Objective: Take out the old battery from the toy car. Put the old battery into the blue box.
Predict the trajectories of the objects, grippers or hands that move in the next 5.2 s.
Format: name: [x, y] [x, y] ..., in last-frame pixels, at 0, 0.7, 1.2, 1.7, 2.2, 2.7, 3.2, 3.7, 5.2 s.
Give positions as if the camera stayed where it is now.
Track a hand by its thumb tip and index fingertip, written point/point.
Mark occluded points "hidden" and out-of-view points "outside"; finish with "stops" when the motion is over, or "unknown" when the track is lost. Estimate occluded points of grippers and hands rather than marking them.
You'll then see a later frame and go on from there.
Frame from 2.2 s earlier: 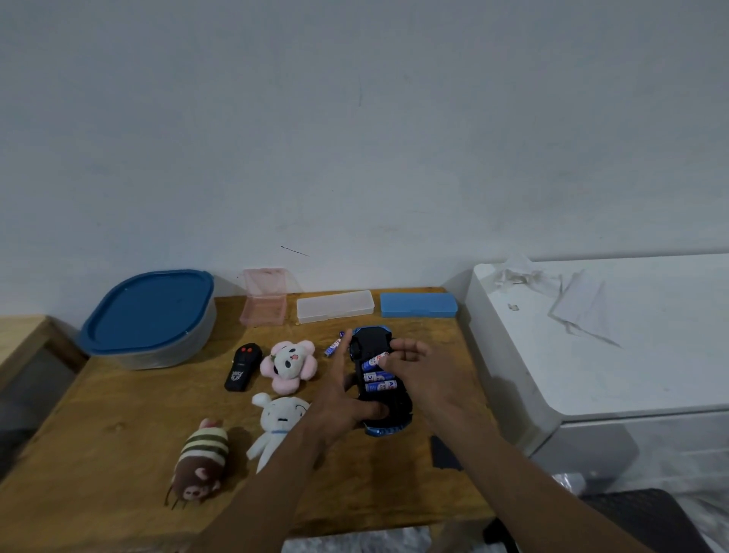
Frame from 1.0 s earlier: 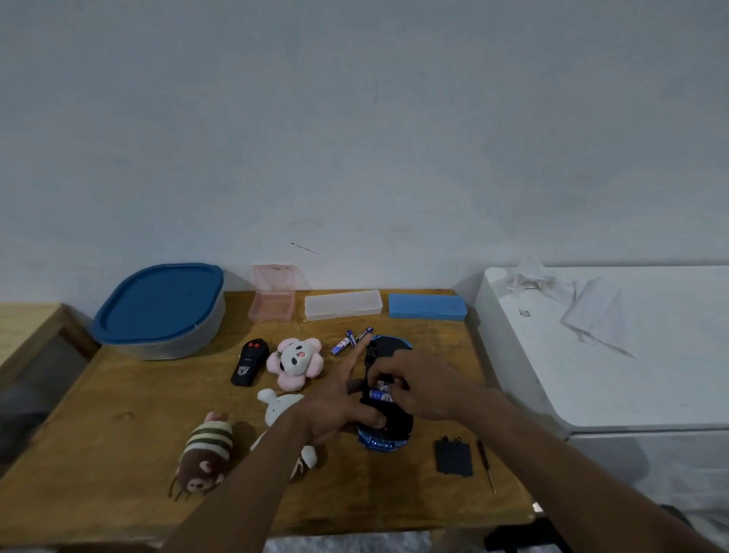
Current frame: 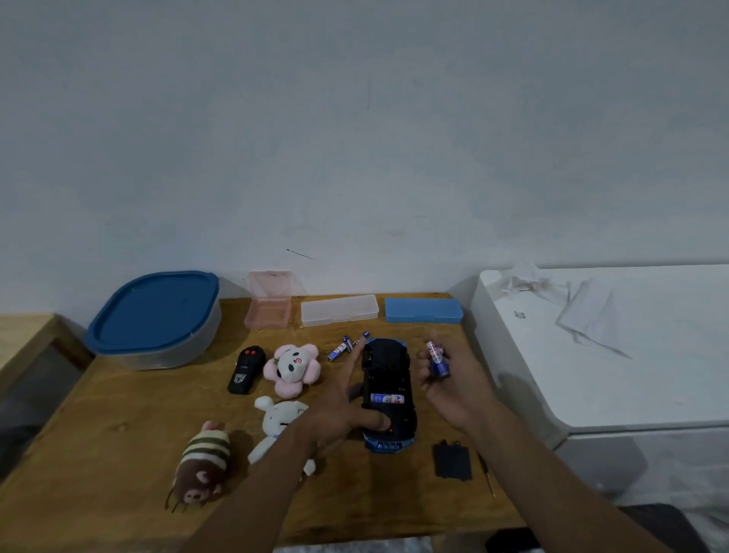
black and blue toy car: [387, 393] [378, 380] [376, 386] [382, 391] [394, 444] [407, 445] [405, 446] [412, 448] hidden
blue AA battery: [433, 367] hidden hidden hidden [438, 409] [465, 431] hidden hidden hidden
blue AA battery: [439, 358] [413, 369] [419, 367] [424, 365] [446, 411] [473, 433] hidden hidden hidden
blue AA battery: [387, 398] [381, 384] [379, 391] [383, 380] [454, 414] [487, 433] [505, 417] [506, 363] [471, 311]
left hand: [391, 427]/[371, 339] [386, 411]/[352, 331] [383, 416]/[353, 335] [389, 421]/[361, 339] [405, 478]/[377, 389] [412, 477]/[397, 416] [386, 423]/[384, 420] [421, 355]/[415, 329] [422, 307]/[430, 291]
right hand: [427, 335]/[421, 341] [398, 371]/[394, 382] [400, 383]/[397, 387] [394, 373]/[393, 371] [431, 387]/[429, 392] [455, 406]/[455, 413] [468, 396]/[473, 401] [479, 346]/[476, 348] [454, 314]/[456, 309]

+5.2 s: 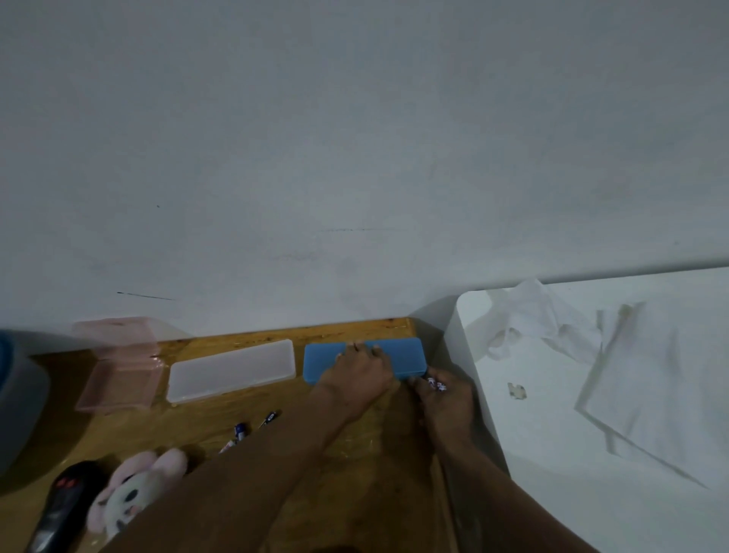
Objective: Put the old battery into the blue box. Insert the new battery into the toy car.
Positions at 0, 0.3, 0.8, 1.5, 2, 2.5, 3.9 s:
blue AA battery: [435, 383] [436, 382] [389, 367] [383, 351] hidden hidden hidden
left hand: [360, 368]/[376, 333] [359, 350]/[360, 346] [347, 337]/[347, 342] [347, 350]/[361, 342] [325, 377]/[336, 345] [315, 383]/[325, 348] outside
right hand: [411, 374]/[412, 373] [413, 375]/[410, 370] [387, 353]/[383, 348] [422, 356]/[418, 351] [409, 361]/[412, 346] [411, 363]/[416, 357] outside

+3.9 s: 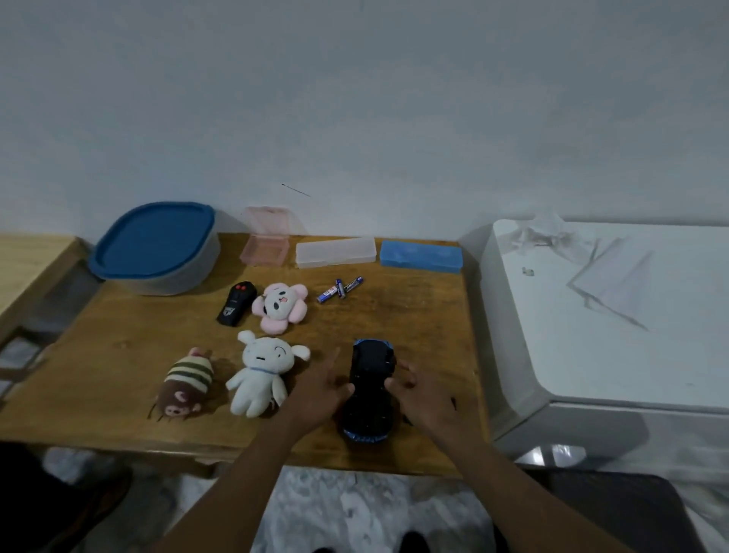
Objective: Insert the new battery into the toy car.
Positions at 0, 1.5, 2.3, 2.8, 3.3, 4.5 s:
black and blue toy car: [369, 390] [300, 306] [297, 288] [315, 278] [324, 295] [287, 273]
blue AA battery: [354, 284] [354, 284] [351, 292] [381, 284] [356, 282] [297, 264]
left hand: [354, 387]/[339, 345] [306, 339]/[285, 273] [305, 317]/[267, 259] [315, 311]/[301, 241] [323, 326]/[318, 251] [286, 310]/[269, 232]
right hand: [387, 376]/[396, 355] [333, 286]/[329, 290] [354, 283]/[342, 276] [378, 268]/[377, 268] [357, 278]/[342, 268] [302, 256]/[313, 268]

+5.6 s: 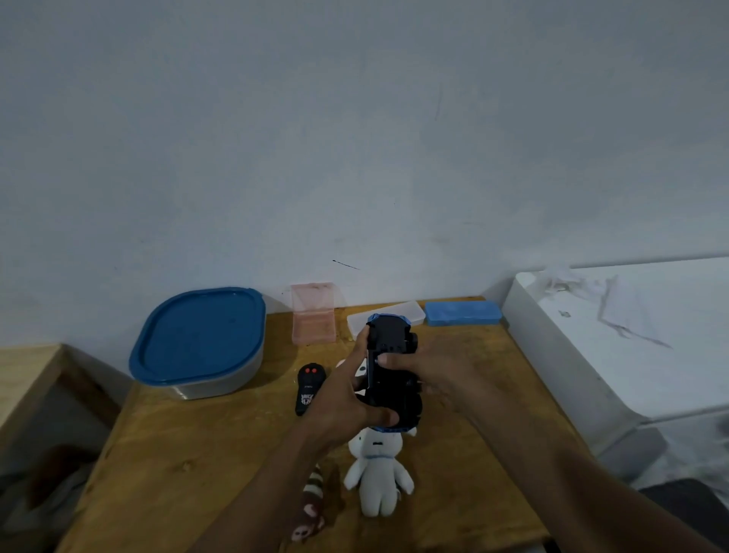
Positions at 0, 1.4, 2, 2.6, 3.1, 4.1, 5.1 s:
black and blue toy car: [393, 374] [379, 341] [397, 340] [414, 362] [407, 358] [392, 356] [374, 357]
blue AA battery: hidden [406, 350] [431, 333] [438, 334] hidden hidden [386, 345]
left hand: [395, 416]/[367, 325] [391, 371]/[355, 316] [408, 375]/[371, 313] [424, 400]/[381, 331] [423, 392]/[375, 341] [400, 393]/[392, 348] [384, 386]/[345, 329]
right hand: [371, 358]/[387, 358] [414, 349]/[412, 351] [433, 337]/[433, 330] [437, 335]/[441, 327] [410, 343]/[395, 331] [383, 344]/[377, 341] [403, 332]/[389, 325]

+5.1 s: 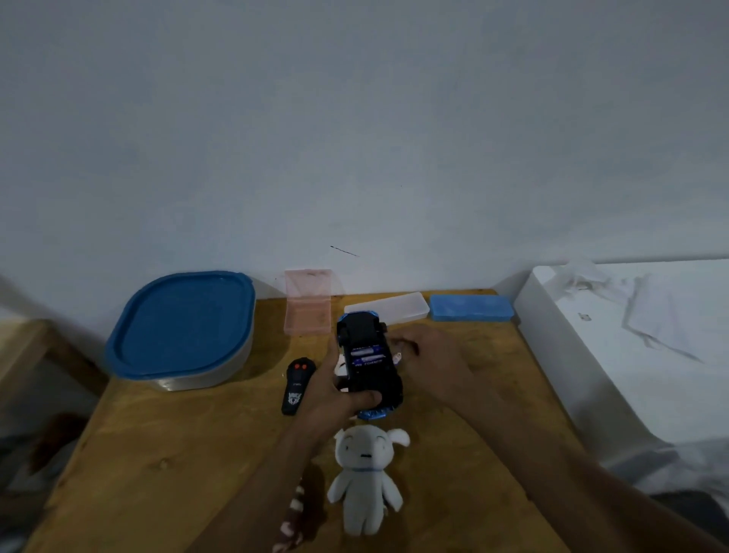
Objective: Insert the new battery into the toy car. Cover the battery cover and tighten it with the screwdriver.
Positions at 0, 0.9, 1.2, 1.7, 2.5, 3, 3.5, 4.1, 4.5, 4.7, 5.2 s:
black and blue toy car: [369, 364] [374, 337] [379, 337] [396, 354] [407, 333] [392, 358] [388, 388] [481, 440] [506, 474] [509, 486] [511, 475]
blue AA battery: hidden [408, 365] [430, 331] [416, 352] [408, 341] [386, 367] [384, 396] [511, 473] stops
left hand: [377, 398]/[338, 330] [380, 367]/[352, 313] [388, 368]/[350, 307] [403, 389]/[367, 316] [410, 376]/[397, 308] [389, 401]/[383, 330] [387, 423]/[379, 344] [482, 480]/[474, 394] [519, 522]/[475, 424] [522, 532]/[472, 437] [529, 525]/[474, 425]
right hand: [402, 339]/[388, 329] [416, 369]/[405, 358] [436, 325]/[426, 318] [425, 343]/[427, 329] [421, 348]/[423, 335] [380, 367]/[398, 357] [389, 389]/[408, 389] [511, 429]/[511, 435] [564, 478]/[556, 453] [553, 483]/[536, 451] [563, 461]/[547, 463]

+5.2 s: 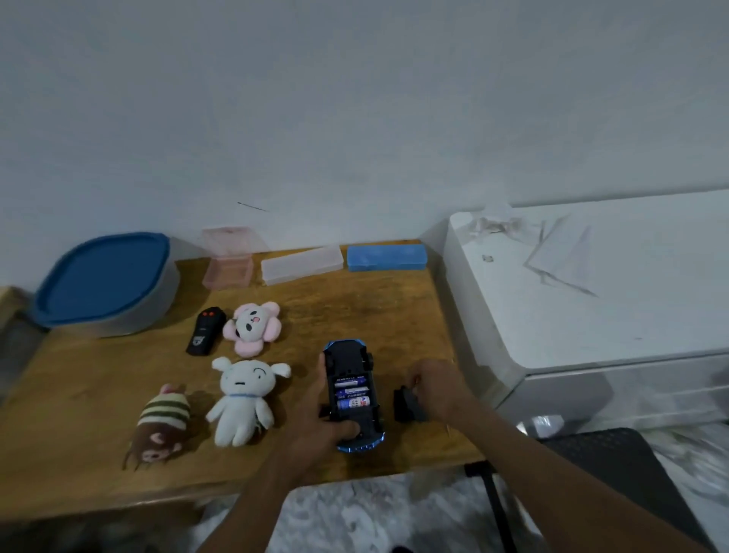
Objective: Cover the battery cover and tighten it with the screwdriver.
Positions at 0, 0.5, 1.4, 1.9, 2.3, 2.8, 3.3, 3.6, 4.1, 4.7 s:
black and blue toy car: [352, 395] [342, 365] [316, 358] [322, 356] [323, 353] [328, 350] [335, 358] [335, 360] [350, 372] [384, 400]
black battery cover: [408, 404] [368, 341] [323, 344] [324, 346] [324, 346] [329, 345] [334, 353] [334, 355] [348, 367] [348, 367]
left hand: [356, 434]/[327, 353] [339, 396]/[332, 320] [318, 389]/[308, 310] [321, 390]/[307, 305] [322, 386]/[306, 304] [325, 383]/[304, 303] [326, 361]/[312, 310] [321, 360]/[312, 309] [336, 379]/[350, 355] [373, 411]/[375, 379]
right hand: [422, 387]/[410, 389] [387, 327]/[375, 327] [339, 334]/[334, 323] [340, 334]/[335, 325] [335, 330]/[332, 320] [336, 328]/[335, 313] [345, 333]/[342, 318] [348, 334]/[344, 325] [364, 351]/[370, 333] [447, 397]/[450, 401]

